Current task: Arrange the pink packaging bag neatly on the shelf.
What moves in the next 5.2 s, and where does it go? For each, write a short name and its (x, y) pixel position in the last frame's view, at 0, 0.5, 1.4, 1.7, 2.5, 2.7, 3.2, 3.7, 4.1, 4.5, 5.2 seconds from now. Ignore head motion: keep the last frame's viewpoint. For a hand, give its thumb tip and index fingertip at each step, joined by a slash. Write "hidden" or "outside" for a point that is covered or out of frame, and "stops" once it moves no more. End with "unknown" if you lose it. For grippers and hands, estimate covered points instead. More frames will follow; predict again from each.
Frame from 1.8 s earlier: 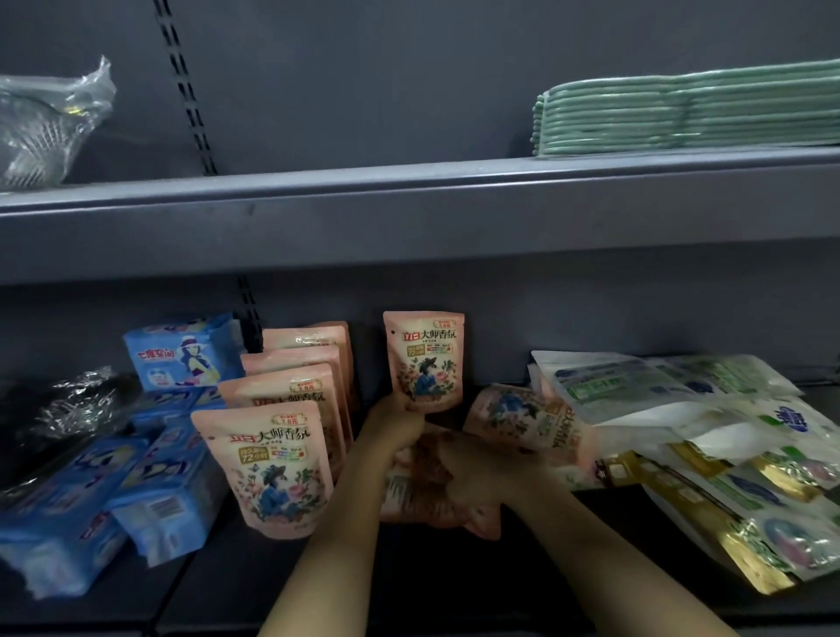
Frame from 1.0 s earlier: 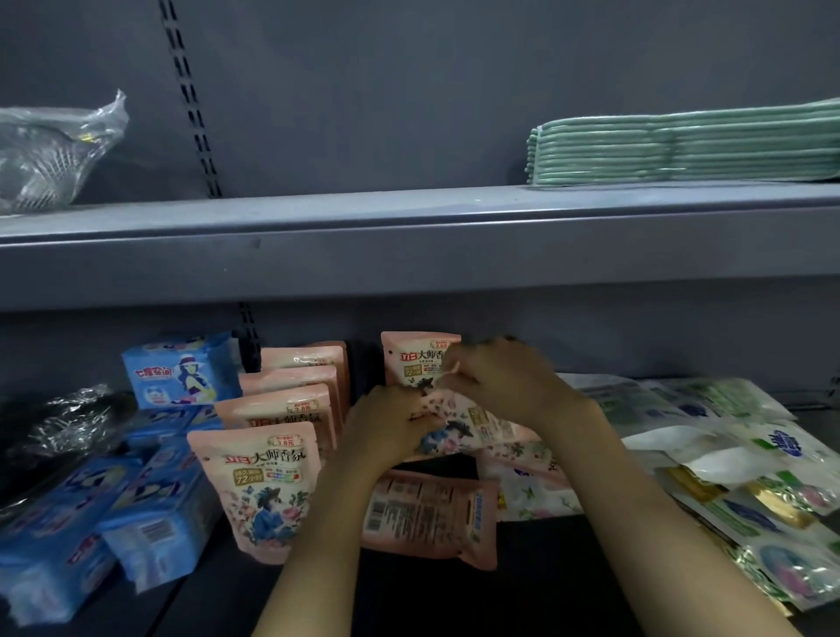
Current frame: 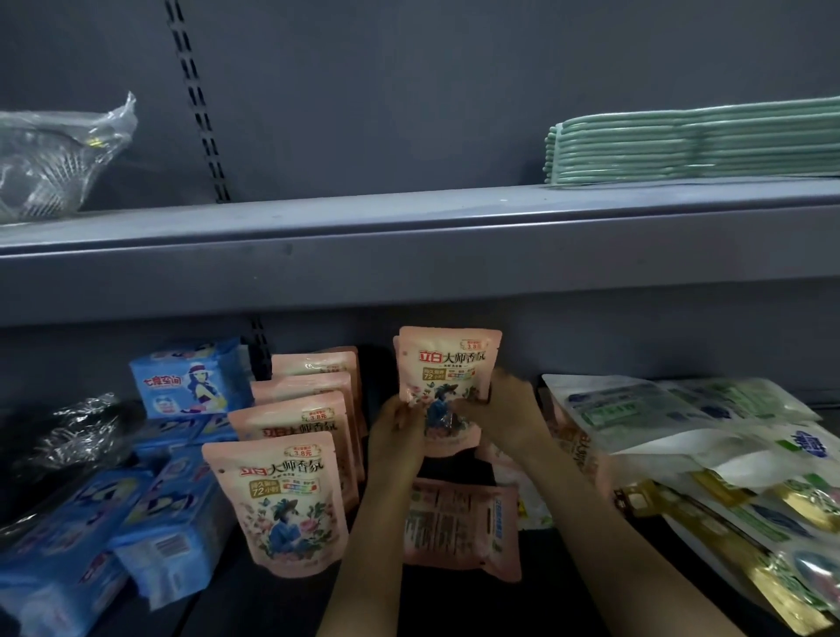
pink detergent pouch: (446, 389) (436, 401) (439, 401) (442, 404) (431, 360) stops
pink detergent pouch: (459, 527) (459, 527) (459, 527) (459, 527) (459, 475) (438, 443) (437, 426) (433, 425) (442, 419) stops
pink detergent pouch: (577, 447) (577, 447) (577, 447) (577, 447) (577, 447) (577, 447) (577, 447) (577, 447) (577, 447) (577, 447) (535, 447)
left hand: (419, 399)/(421, 388) (426, 410)/(417, 396) (438, 415)/(423, 403) (444, 431)/(429, 412) (451, 464)/(459, 458) (433, 440)/(435, 424) (431, 426)/(429, 413) (427, 443)/(415, 431) (436, 442)/(426, 422) (433, 438)/(424, 420) (435, 454)/(397, 433)
right hand: (453, 400)/(465, 374) (461, 413)/(465, 405) (477, 414)/(480, 435) (486, 508)/(505, 512) (498, 401)/(505, 393) (489, 408)/(516, 389) (446, 447)/(447, 430) (442, 449)/(466, 432) (455, 442)/(474, 430) (475, 450)/(483, 427) (550, 477)/(546, 427)

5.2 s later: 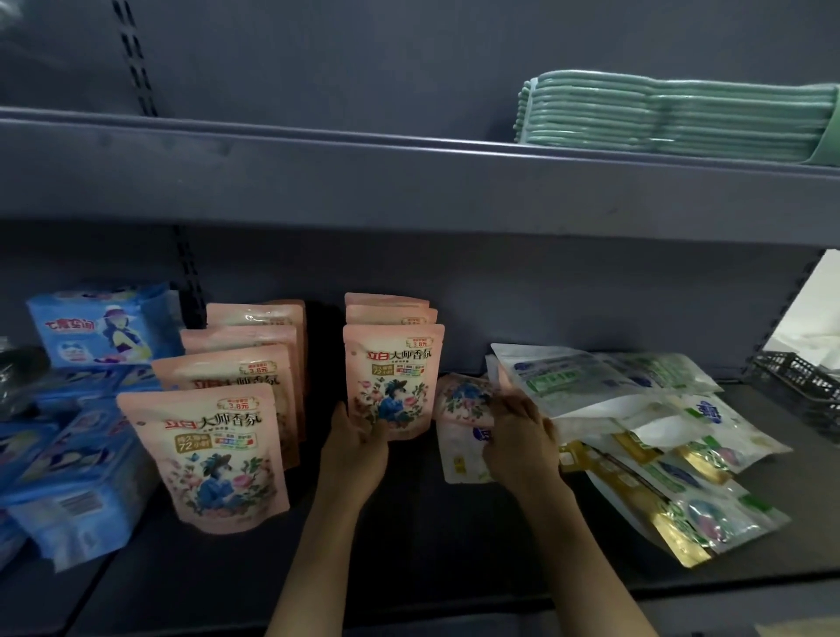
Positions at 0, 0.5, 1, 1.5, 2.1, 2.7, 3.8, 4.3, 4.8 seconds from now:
pink detergent pouch: (392, 380) (393, 387) (393, 383) (394, 380) (397, 339) stops
pink detergent pouch: (483, 405) (497, 395) (509, 444) (491, 439) (455, 392) (400, 391) (397, 403) (403, 409) (421, 411)
pink detergent pouch: hidden hidden hidden hidden hidden hidden hidden (509, 400) (521, 373)
left hand: (382, 413)/(344, 392) (385, 410)/(354, 387) (401, 416)/(366, 402) (382, 412)/(370, 386) (433, 391)/(442, 374) (378, 388)/(384, 375) (394, 429)/(360, 390) (386, 372)/(335, 321) (377, 349)/(326, 294)
right hand: (491, 437)/(491, 390) (526, 389)/(518, 397) (548, 390)/(541, 386) (503, 378)/(491, 375) (533, 320)/(505, 335) (397, 437)/(404, 401) (399, 446)/(427, 420) (489, 427)/(488, 408) (548, 390)/(544, 368)

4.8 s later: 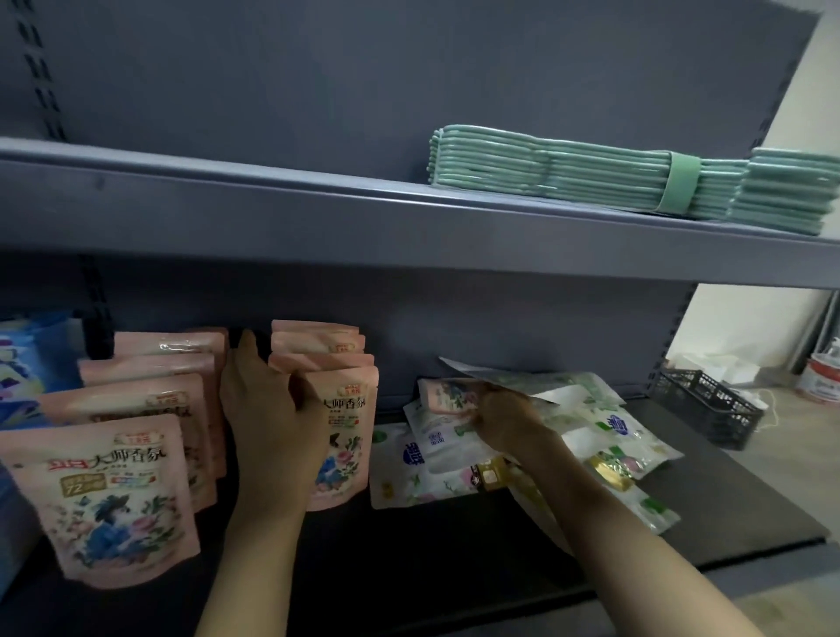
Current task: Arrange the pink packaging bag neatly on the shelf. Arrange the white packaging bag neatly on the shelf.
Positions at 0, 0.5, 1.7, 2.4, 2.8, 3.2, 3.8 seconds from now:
pink detergent pouch: (337, 435) (331, 402) stops
pink detergent pouch: (449, 395) (436, 371) (515, 400) (401, 433) (326, 485) (321, 483) (319, 477)
left hand: (296, 374)/(243, 321) (340, 360)/(325, 320) (513, 444)/(475, 363) (382, 444)/(394, 430) (276, 482)/(291, 477) (266, 479)/(282, 480) (267, 428)/(235, 388)
right hand: (473, 410)/(471, 390) (474, 380)/(466, 384) (548, 398)/(545, 375) (431, 425)/(427, 429) (372, 465)/(370, 477) (372, 474)/(367, 482) (418, 466)/(398, 468)

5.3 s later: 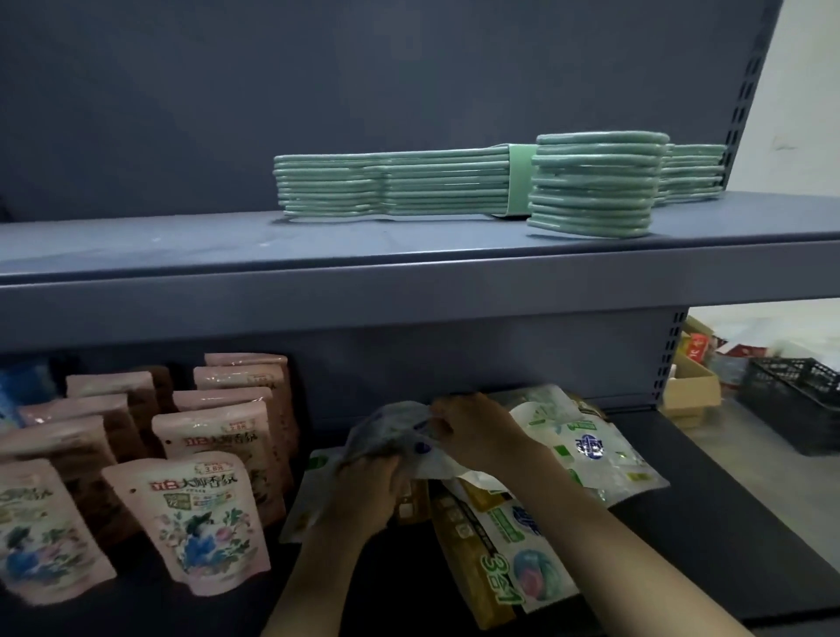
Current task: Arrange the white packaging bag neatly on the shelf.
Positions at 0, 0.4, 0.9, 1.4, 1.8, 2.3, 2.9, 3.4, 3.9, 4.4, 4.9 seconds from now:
white and gold laundry pod bag: (400, 440) (388, 408) (404, 394) (414, 389) (407, 349) (389, 366) (386, 387) (390, 385) (385, 381) (379, 389) (378, 346)
white and gold laundry pod bag: (325, 493) (325, 493) (325, 493) (325, 493) (325, 493) (325, 493) (325, 493) (325, 493) (325, 493) (370, 482) (401, 455)
white and gold laundry pod bag: hidden (481, 439) (496, 450) (442, 458) stops
left hand: (409, 455)/(407, 447) (372, 357)/(378, 362) (385, 321)/(379, 332) (408, 339)/(392, 310) (396, 410)/(380, 390) (335, 388)/(324, 384) (337, 424)/(349, 397) (345, 427)/(353, 392) (351, 404)/(361, 394) (347, 400)/(355, 379) (337, 396)/(349, 382)
right hand: (434, 413)/(444, 430) (465, 413)/(459, 421) (487, 409)/(472, 384) (430, 401)/(420, 383) (420, 371)/(415, 356) (405, 390)/(420, 380) (435, 385)/(436, 392) (435, 383)/(445, 397) (366, 475)/(384, 464) (390, 491)/(381, 477) (418, 448)/(430, 469)

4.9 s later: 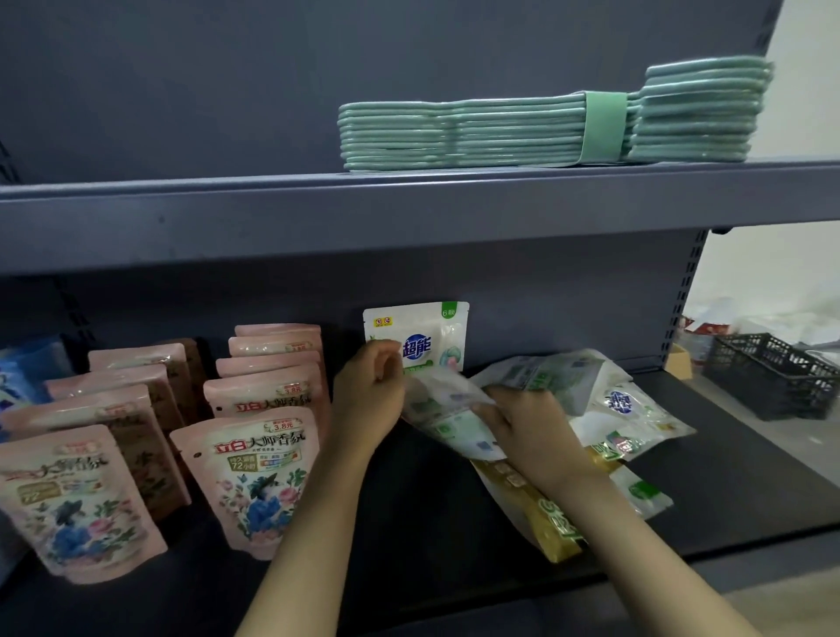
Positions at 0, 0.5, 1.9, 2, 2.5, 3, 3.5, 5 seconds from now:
white and gold laundry pod bag: (454, 411) (467, 349) (412, 315) (414, 323) (417, 366) (424, 366) (424, 367) (452, 366)
white and gold laundry pod bag: (545, 380) (545, 380) (545, 380) (545, 380) (545, 380) (545, 380) (545, 380) (688, 328)
left hand: (396, 352)/(403, 340) (501, 386)/(485, 340) (406, 348)/(351, 313) (409, 351)/(349, 320) (433, 391)/(382, 355) (421, 408)/(376, 351) (418, 401)/(375, 359) (579, 369)/(509, 351)
right hand: (476, 400)/(488, 420) (471, 346)/(447, 363) (414, 353)/(436, 335) (416, 358)/(436, 343) (440, 385)/(462, 375) (456, 382)/(475, 381) (454, 395)/(474, 383) (701, 302)/(674, 334)

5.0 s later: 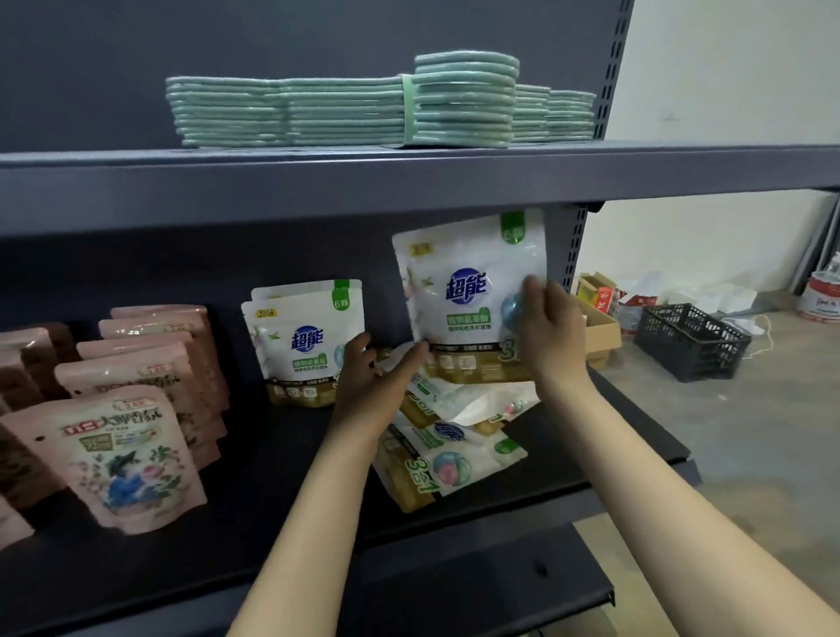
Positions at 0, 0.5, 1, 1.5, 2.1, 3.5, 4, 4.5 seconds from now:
white and gold laundry pod bag: (472, 299) (419, 361) (318, 360) (297, 380) (307, 361) stops
white and gold laundry pod bag: (444, 460) (444, 460) (444, 460) (444, 460) (444, 460) (431, 459) (391, 438) (343, 377)
left hand: (422, 340)/(374, 325) (410, 385)/(402, 372) (295, 379)/(254, 367) (264, 409)/(232, 399) (290, 397)/(270, 355) (419, 438)/(403, 439) (341, 392)/(334, 389) (295, 401)/(294, 429)
right hand: (530, 276)/(515, 306) (467, 339)/(451, 357) (358, 371)/(372, 378) (361, 376)/(353, 391) (363, 363)/(366, 368) (448, 384)/(435, 383) (437, 403)/(428, 411) (365, 398)/(349, 381)

